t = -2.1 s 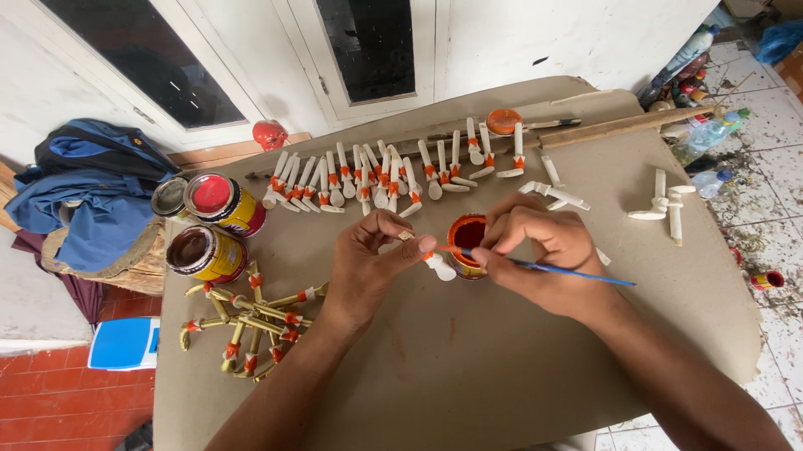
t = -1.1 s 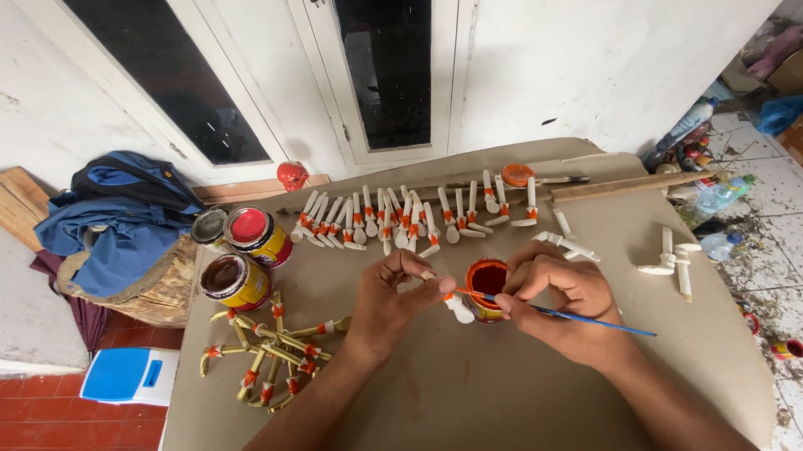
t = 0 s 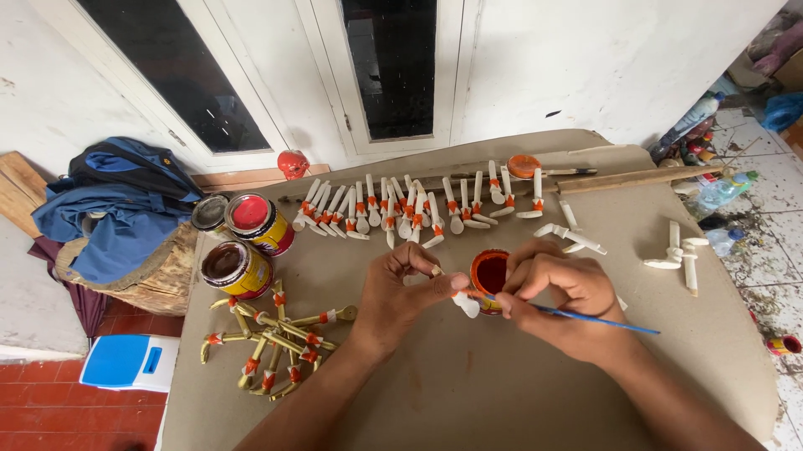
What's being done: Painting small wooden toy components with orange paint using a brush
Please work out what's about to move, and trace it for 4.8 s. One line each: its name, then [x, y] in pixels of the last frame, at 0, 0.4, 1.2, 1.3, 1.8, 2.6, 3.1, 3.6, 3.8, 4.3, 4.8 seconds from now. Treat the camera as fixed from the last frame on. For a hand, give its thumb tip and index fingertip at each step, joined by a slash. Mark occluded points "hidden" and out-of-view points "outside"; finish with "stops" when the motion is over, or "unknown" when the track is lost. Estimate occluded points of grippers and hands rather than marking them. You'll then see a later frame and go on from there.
left hand: [465, 281]/[436, 281] [466, 282]/[435, 282] [467, 284]/[433, 285] [466, 283]/[432, 283] [470, 283]/[438, 286] [462, 270]/[452, 270] [464, 274]/[452, 273] [464, 276]/[449, 276] [464, 272]/[450, 272] [462, 271]/[454, 264] [462, 272]/[453, 264]

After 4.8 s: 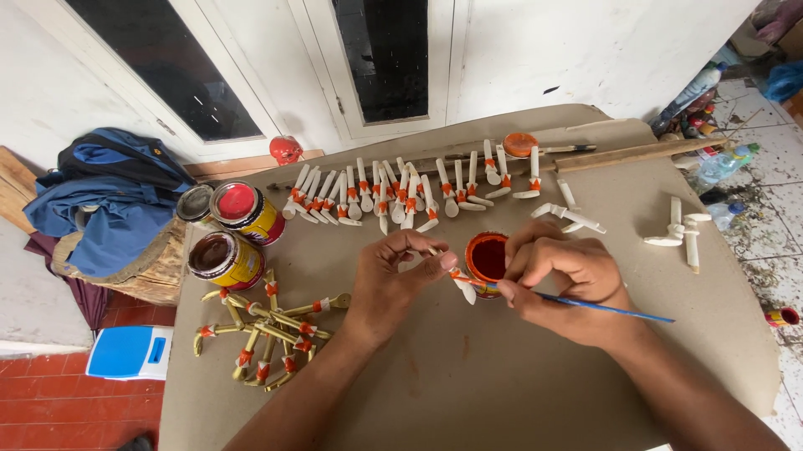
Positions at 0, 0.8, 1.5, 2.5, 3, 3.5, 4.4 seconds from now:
left hand: [456, 258]/[447, 250] [456, 259]/[452, 248] [454, 257]/[452, 247] [460, 259]/[444, 261] [461, 260]/[443, 265] stops

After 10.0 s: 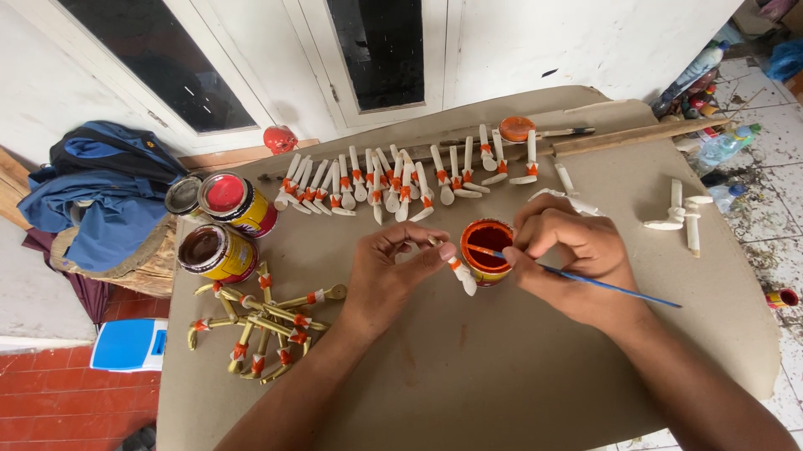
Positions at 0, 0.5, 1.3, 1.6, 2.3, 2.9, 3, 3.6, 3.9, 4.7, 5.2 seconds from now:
thin blue-handled paintbrush: [573, 276] [586, 254] [597, 245] [581, 250] [560, 244] [568, 207] [561, 202] [540, 192] [531, 198] [571, 174] [587, 186]
white wooden toy limb with orange band: [454, 264] [456, 258] [452, 249] [446, 259] [430, 267] [438, 256] [437, 250] [437, 238] stops
left hand: [459, 249]/[451, 244] [459, 244]/[449, 234] [454, 233]/[446, 225] [451, 244]/[443, 237] [429, 251]/[430, 246] [437, 241]/[431, 226] [438, 238]/[430, 220] [441, 226]/[432, 210] [445, 224]/[435, 210] [438, 218]/[430, 207] [433, 216]/[427, 205]
right hand: [504, 252]/[532, 269] [522, 224]/[548, 248] [536, 202]/[554, 242] [528, 208]/[544, 245] [506, 241]/[515, 235] [540, 215]/[542, 216] [521, 214]/[530, 212] [505, 199]/[508, 208] [497, 200]/[500, 209] [544, 177]/[539, 196] [543, 189]/[548, 176]

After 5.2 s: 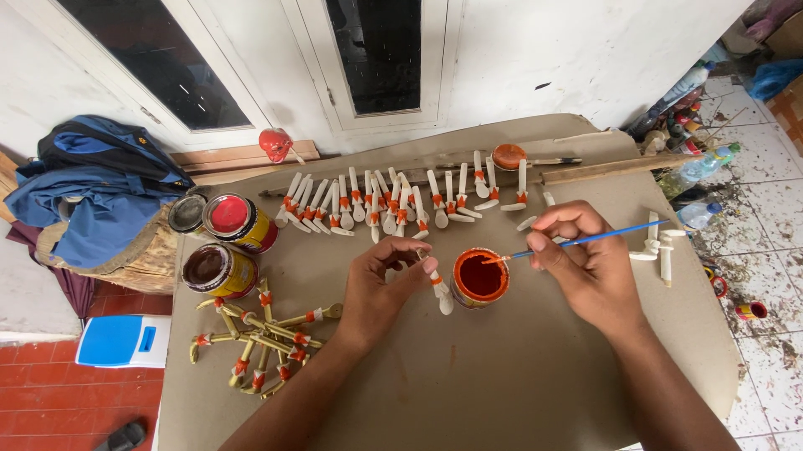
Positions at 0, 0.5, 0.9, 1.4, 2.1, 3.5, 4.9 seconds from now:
thin blue-handled paintbrush: [573, 243] [581, 247] [558, 284] [546, 299] [546, 299] [550, 298] [540, 306]
left hand: [436, 264]/[430, 250] [436, 262]/[430, 249] [438, 264]/[433, 251] [437, 264]/[432, 252] [437, 266]/[433, 252] [426, 260]/[437, 239] [441, 273]/[424, 267]
right hand: [534, 242]/[539, 231] [532, 244]/[534, 260] [494, 289]/[507, 286] [484, 292]/[498, 295] [486, 295]/[499, 300] [488, 292]/[499, 296] [477, 304]/[491, 308]

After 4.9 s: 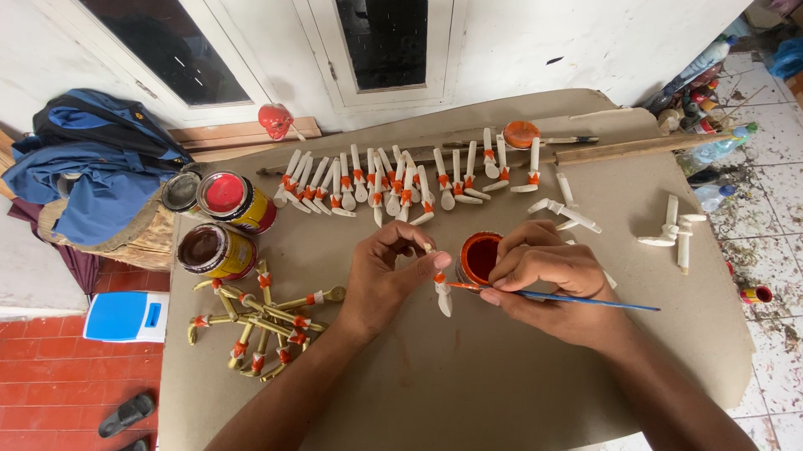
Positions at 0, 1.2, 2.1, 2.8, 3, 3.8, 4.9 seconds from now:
thin blue-handled paintbrush: [553, 297] [561, 274] [550, 277] [552, 275] [550, 273] [553, 274] [558, 270]
right hand: [486, 293]/[501, 298] [498, 282]/[507, 279] [489, 280]/[503, 281] [489, 279]/[501, 282] [491, 275]/[504, 276] [493, 274]/[505, 278] [496, 269]/[510, 274]

